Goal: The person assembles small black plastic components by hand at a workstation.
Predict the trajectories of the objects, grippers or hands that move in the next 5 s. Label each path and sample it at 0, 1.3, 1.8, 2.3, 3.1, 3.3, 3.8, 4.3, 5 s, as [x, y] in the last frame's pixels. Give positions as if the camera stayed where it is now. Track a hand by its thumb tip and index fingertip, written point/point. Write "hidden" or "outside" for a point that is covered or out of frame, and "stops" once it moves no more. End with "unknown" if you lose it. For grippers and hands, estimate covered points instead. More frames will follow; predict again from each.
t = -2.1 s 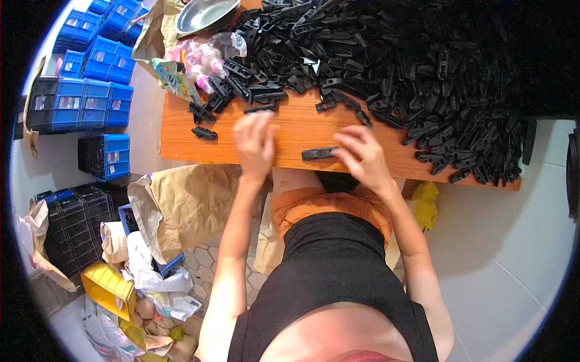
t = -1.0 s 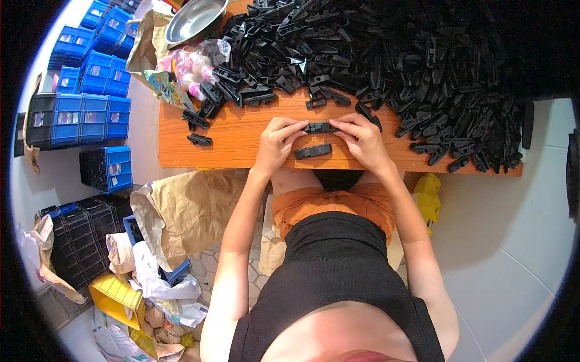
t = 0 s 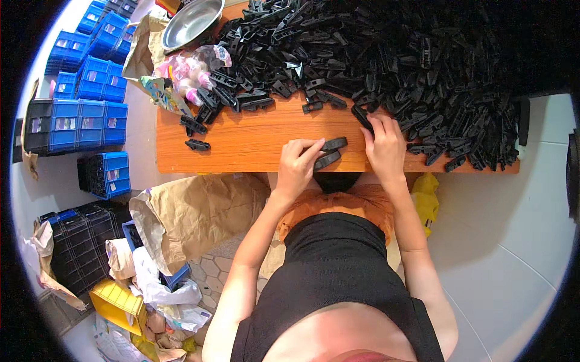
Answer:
black plastic clip: hidden [315, 124] [317, 126] [310, 126] [325, 143] [325, 143] [325, 143] [325, 143] hidden
left hand: [317, 154]/[322, 140] [305, 130]/[302, 119] [304, 133]/[302, 120] [306, 133]/[304, 121] [298, 129]/[296, 113] [296, 131]/[292, 115] [295, 124]/[291, 114] [302, 130]/[298, 121] [261, 147]/[249, 134]
right hand: [367, 128]/[371, 118] [327, 108]/[326, 92] [333, 130]/[326, 116] [321, 126]/[317, 117] [321, 89]/[316, 78] [329, 95]/[322, 86] [326, 116]/[317, 104] [313, 127]/[309, 116] [356, 159]/[354, 158]

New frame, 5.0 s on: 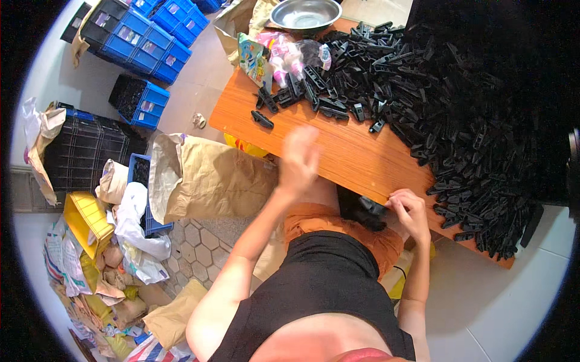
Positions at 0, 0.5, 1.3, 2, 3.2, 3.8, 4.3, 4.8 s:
black plastic clip: [262, 119] [289, 115] hidden hidden hidden hidden hidden hidden
black plastic clip: hidden hidden [340, 147] [342, 147] [368, 169] [361, 173] hidden hidden
black plastic clip: hidden hidden [364, 138] [364, 138] [364, 138] [364, 138] [357, 143] [355, 157]
left hand: [320, 152]/[315, 135] [301, 113]/[282, 98] [286, 124]/[280, 109] [346, 153]/[335, 133] [352, 171]/[357, 156] [353, 176]/[358, 164] [358, 155]/[360, 139] [344, 164]/[344, 150]
right hand: [391, 198]/[390, 197] [389, 177]/[386, 177] [378, 167]/[379, 162] [385, 165]/[391, 153] [379, 180]/[384, 166] [366, 183]/[368, 170] [390, 166]/[392, 156] [384, 154]/[387, 141]

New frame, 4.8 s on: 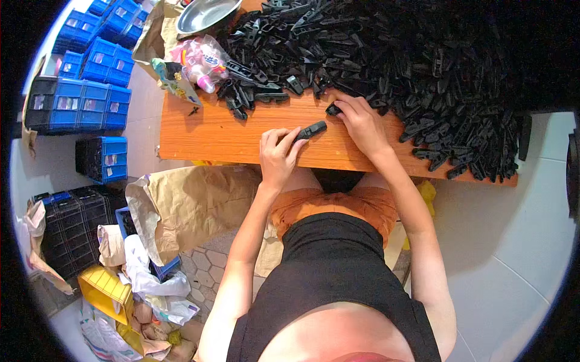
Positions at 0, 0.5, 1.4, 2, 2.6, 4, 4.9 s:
black plastic clip: [311, 131] [317, 129] [321, 136] [331, 163] stops
black plastic clip: [271, 97] [271, 97] [271, 97] [283, 103] [313, 128] [331, 145] [331, 145]
black plastic clip: hidden hidden hidden hidden hidden [270, 103] [309, 116]
left hand: [302, 142]/[296, 129] [317, 155]/[309, 139] [314, 141]/[314, 127] [276, 111]/[275, 97] [298, 140]/[297, 124] [275, 127]/[269, 117] [299, 124]/[302, 110]
right hand: [340, 117]/[338, 102] [347, 142]/[350, 127] [334, 141]/[329, 126] [337, 115]/[339, 100] [331, 134]/[328, 119] [337, 108]/[331, 93] [338, 119]/[341, 110]

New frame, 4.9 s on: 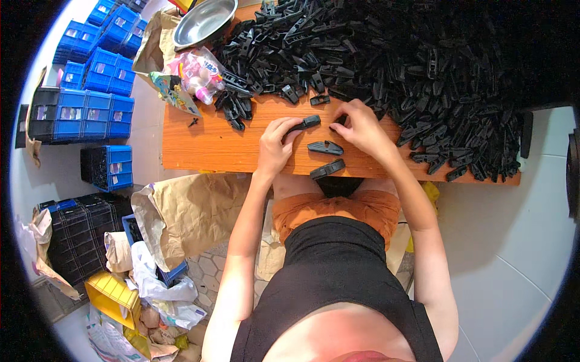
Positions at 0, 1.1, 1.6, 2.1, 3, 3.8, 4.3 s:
black plastic clip: [305, 123] [315, 125] [314, 125] [330, 149] [335, 155] stops
black plastic clip: hidden hidden hidden hidden [295, 101] [315, 125] [316, 128]
left hand: [296, 131]/[299, 118] [303, 133]/[302, 118] [306, 131]/[305, 117] [256, 97]/[244, 85] [294, 112]/[282, 118] [306, 131]/[309, 120] [313, 134]/[316, 122]
right hand: [334, 125]/[338, 116] [330, 132]/[325, 115] [320, 133]/[318, 119] [346, 153]/[339, 139] [334, 111]/[337, 100] [337, 129]/[333, 118] [333, 130]/[329, 119]

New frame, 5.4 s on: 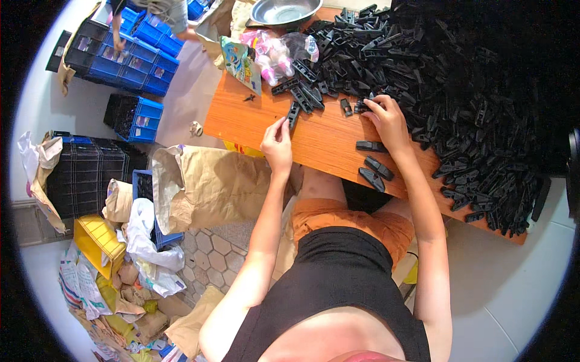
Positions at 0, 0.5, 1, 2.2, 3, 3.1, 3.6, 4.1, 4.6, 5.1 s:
black plastic clip: [293, 114] [349, 129] [361, 141] [380, 148] hidden hidden hidden hidden hidden hidden
black plastic clip: hidden hidden hidden hidden hidden hidden hidden [329, 132] [361, 160] [367, 167]
left hand: [285, 123]/[282, 118] [332, 149]/[341, 138] [345, 143]/[367, 135] [366, 150]/[370, 140] [333, 133]/[332, 119] [320, 103]/[308, 83] [357, 123]/[343, 102] [332, 143]/[329, 130] [348, 162]/[348, 150] [354, 166]/[359, 154]
right hand: [367, 115]/[367, 103] [367, 153]/[366, 141] [389, 150]/[388, 138] [389, 157]/[388, 143] [393, 182]/[393, 172] [390, 162]/[392, 148] [376, 142]/[381, 130] [396, 158]/[397, 147] [389, 166]/[392, 154] [376, 174]/[378, 162]

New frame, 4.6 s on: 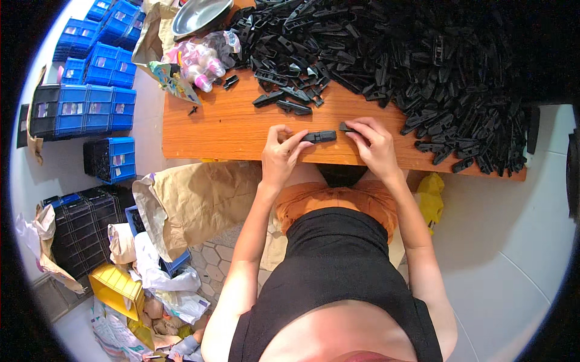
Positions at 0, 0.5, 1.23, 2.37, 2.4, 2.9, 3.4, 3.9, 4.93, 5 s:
black plastic clip: [319, 137] [327, 141] [330, 149] stops
black plastic clip: [295, 108] [295, 108] [299, 109] [316, 116] [316, 115] [319, 134] stops
black plastic clip: [296, 94] [296, 94] [296, 94] [296, 94] [296, 94] [296, 94] [300, 108] [292, 114] [315, 113] [315, 113]
left hand: [305, 142]/[302, 130] [314, 145]/[315, 130] [302, 120]/[303, 107] [306, 124]/[303, 112] [306, 124]/[303, 112] [303, 113]/[300, 100] [315, 116]/[308, 104] [299, 125]/[295, 115] [306, 117]/[304, 107] [305, 119]/[304, 108]
right hand: [350, 135]/[349, 121] [339, 147]/[336, 134] [323, 104]/[319, 87] [334, 121]/[332, 107] [334, 122]/[331, 108] [326, 114]/[323, 105] [323, 98]/[321, 85] [343, 102]/[342, 90] [325, 119]/[322, 107] [325, 118]/[322, 107]

